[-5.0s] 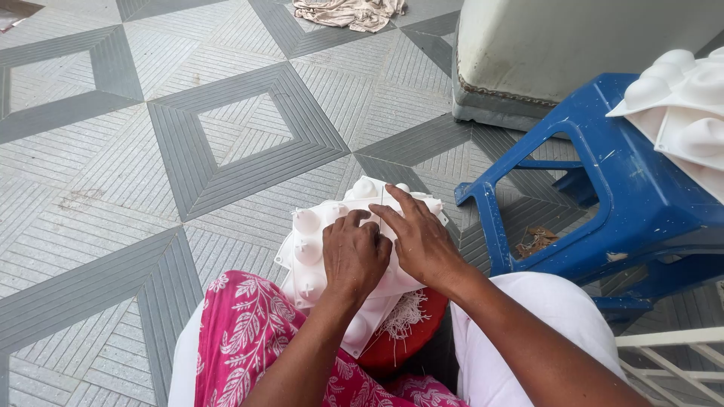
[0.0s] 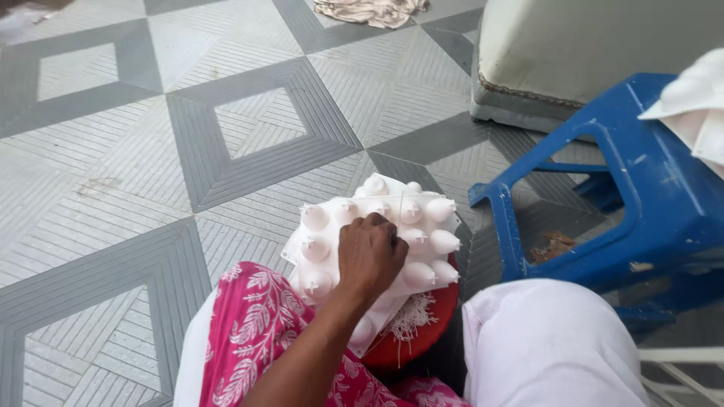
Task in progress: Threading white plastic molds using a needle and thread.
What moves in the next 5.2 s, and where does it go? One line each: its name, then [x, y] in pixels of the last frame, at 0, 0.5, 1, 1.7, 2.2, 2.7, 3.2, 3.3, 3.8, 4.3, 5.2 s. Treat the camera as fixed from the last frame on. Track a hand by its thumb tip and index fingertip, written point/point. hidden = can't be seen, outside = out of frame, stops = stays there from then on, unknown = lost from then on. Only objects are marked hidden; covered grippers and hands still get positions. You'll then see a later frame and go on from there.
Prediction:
long metal needle: [399, 215] [387, 213] [383, 206] hidden hidden hidden [452, 310] [412, 273] [389, 279] [396, 279] [416, 265]
left hand: [397, 238]/[389, 237] [385, 238]/[379, 237] [382, 236]/[376, 237] [428, 348]/[426, 335] [428, 351]/[420, 339] [385, 268]/[367, 277] [404, 290]/[405, 280] [390, 283]/[396, 275] [388, 287]/[400, 272] [390, 286]/[405, 273] [418, 290]/[417, 282]

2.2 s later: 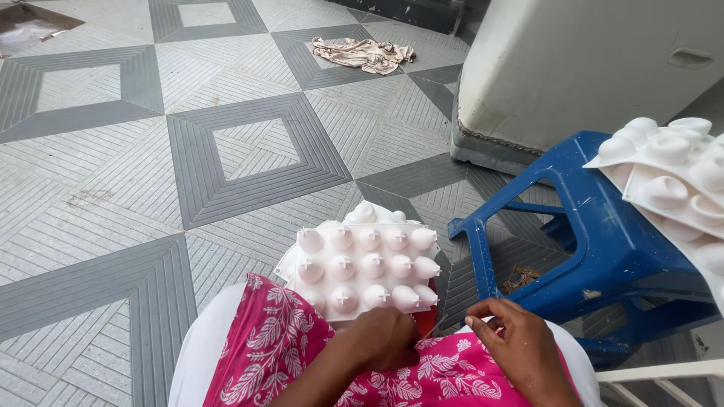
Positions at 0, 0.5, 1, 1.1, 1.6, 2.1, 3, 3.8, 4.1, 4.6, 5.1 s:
long metal needle: hidden hidden [438, 329] [403, 293] [383, 293] [390, 293] [409, 280] [405, 306] stops
short white thread: hidden hidden hidden hidden hidden hidden [417, 313] [428, 303] stops
left hand: [415, 363]/[408, 353] [380, 281]/[364, 289] [396, 304]/[397, 296] [383, 297]/[389, 291] [381, 300]/[393, 287] [384, 298]/[398, 288] [409, 303]/[408, 296] [388, 319]/[401, 297] [394, 318]/[398, 306] [393, 319]/[398, 310] [385, 323]/[399, 312]
right hand: [469, 323]/[472, 319] [442, 299]/[433, 303] [421, 305]/[417, 307] [415, 325]/[414, 322] [399, 335]/[400, 331] [405, 343]/[397, 335] [415, 305]/[409, 303] [429, 295]/[426, 292] stops

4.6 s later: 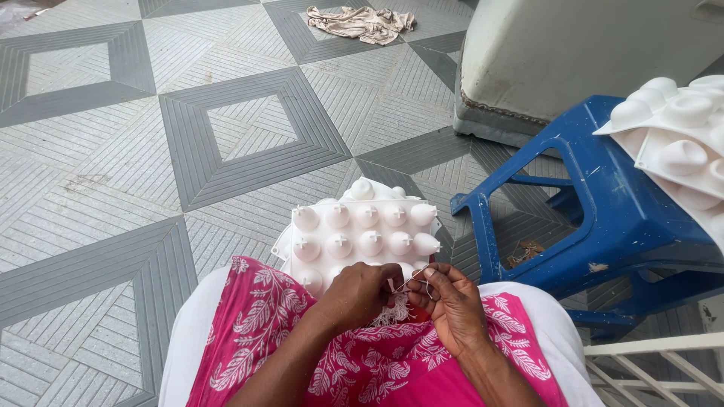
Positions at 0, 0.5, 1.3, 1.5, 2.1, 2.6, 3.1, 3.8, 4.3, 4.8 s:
white mold with pointed star-tipped cavities: [363, 245] [363, 245] [363, 245] [363, 245] [363, 245] [361, 243] [361, 240] [360, 241] [361, 177] [456, 394]
long metal needle: [402, 285] [401, 289] [400, 294] [402, 293] [402, 295] [463, 271] [467, 266] [512, 267] [597, 312] [644, 394]
short white thread: [428, 288] [424, 286] [422, 294] [421, 287] [423, 283] [495, 270] [523, 273] [592, 282] [709, 341] outside
left hand: [390, 299]/[395, 290] [383, 304]/[396, 293] [373, 311]/[386, 300] [371, 314]/[387, 300] [382, 311]/[389, 298] [408, 286]/[401, 274] [375, 254]/[374, 248] [371, 239]/[367, 231] [343, 146]/[343, 134] outside
right hand: [431, 273]/[427, 271] [428, 274]/[424, 271] [417, 282]/[414, 279] [420, 276]/[417, 274] [427, 279]/[419, 277] [494, 267]/[495, 265] [517, 270]/[519, 266] [578, 278]/[574, 276] [684, 332]/[672, 333] outside

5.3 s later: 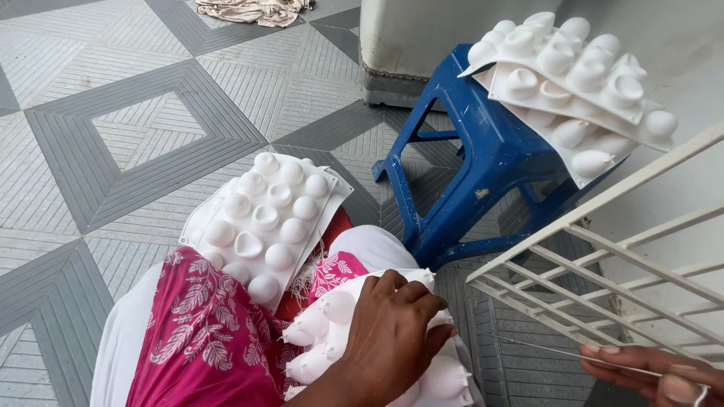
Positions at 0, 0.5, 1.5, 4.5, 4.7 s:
long metal needle: [588, 358] [539, 391] [509, 380] hidden [527, 372]
short white thread: [702, 395] outside [575, 397] hidden hidden
left hand: [445, 335]/[435, 313] [449, 374]/[440, 372] [445, 382]/[436, 375] [430, 361]/[428, 352] [440, 365]/[438, 349]
right hand: [657, 366]/[613, 352] [613, 404]/[577, 390] [566, 382]/[545, 377] unknown

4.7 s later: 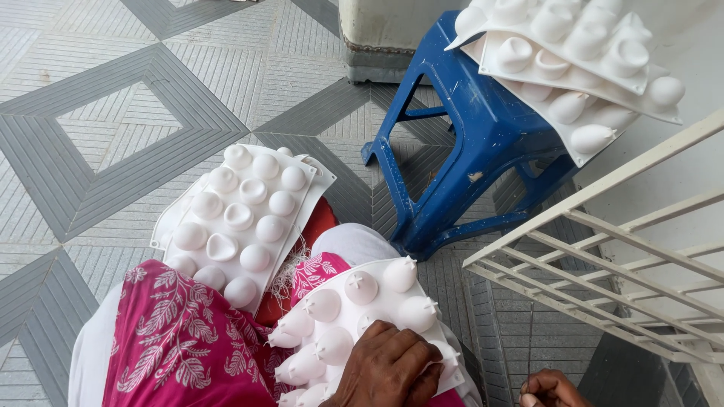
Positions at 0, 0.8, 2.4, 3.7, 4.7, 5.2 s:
white mold with pointed star-tipped cavities: [365, 336] [364, 339] [363, 318] stops
long metal needle: [529, 356] [503, 310] [334, 333] [267, 317] stops
short white thread: hidden hidden hidden hidden [302, 221] [312, 234]
left hand: [437, 373]/[433, 356] [445, 361]/[434, 349] [322, 292]/[338, 291] [270, 292]/[277, 292] stops
right hand: [526, 394]/[530, 386] [505, 360]/[508, 353] unknown

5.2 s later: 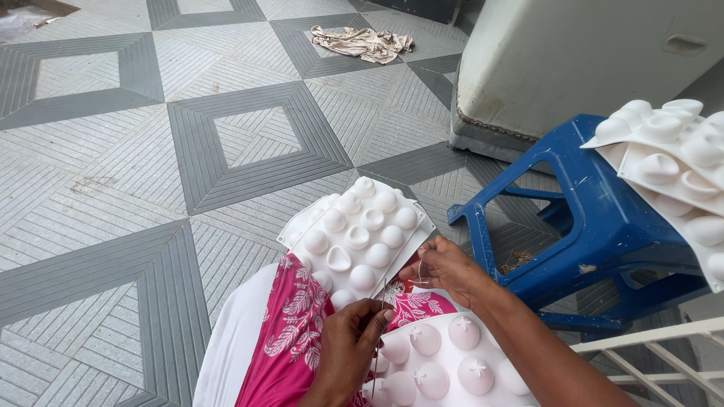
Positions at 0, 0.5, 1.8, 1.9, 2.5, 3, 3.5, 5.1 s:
long metal needle: [379, 337] [377, 336] [376, 339] [376, 339] [376, 338] [411, 351] [457, 363] [465, 379]
short white thread: [421, 270] [416, 262] [407, 270] [407, 271] [407, 266] [442, 349] [461, 382] [473, 371]
left hand: [390, 313]/[389, 314] [389, 311]/[387, 312] [388, 311]/[386, 313] [389, 312]/[387, 314] [388, 311]/[385, 314] [425, 342]/[420, 326] [463, 381]/[454, 371] [467, 400]/[463, 381]
right hand: [420, 250]/[420, 251] [417, 253]/[418, 250] [410, 263]/[409, 262] [409, 264]/[410, 263] [409, 255]/[410, 256] [452, 341]/[443, 346] [471, 378]/[454, 385] [489, 375]/[481, 367]

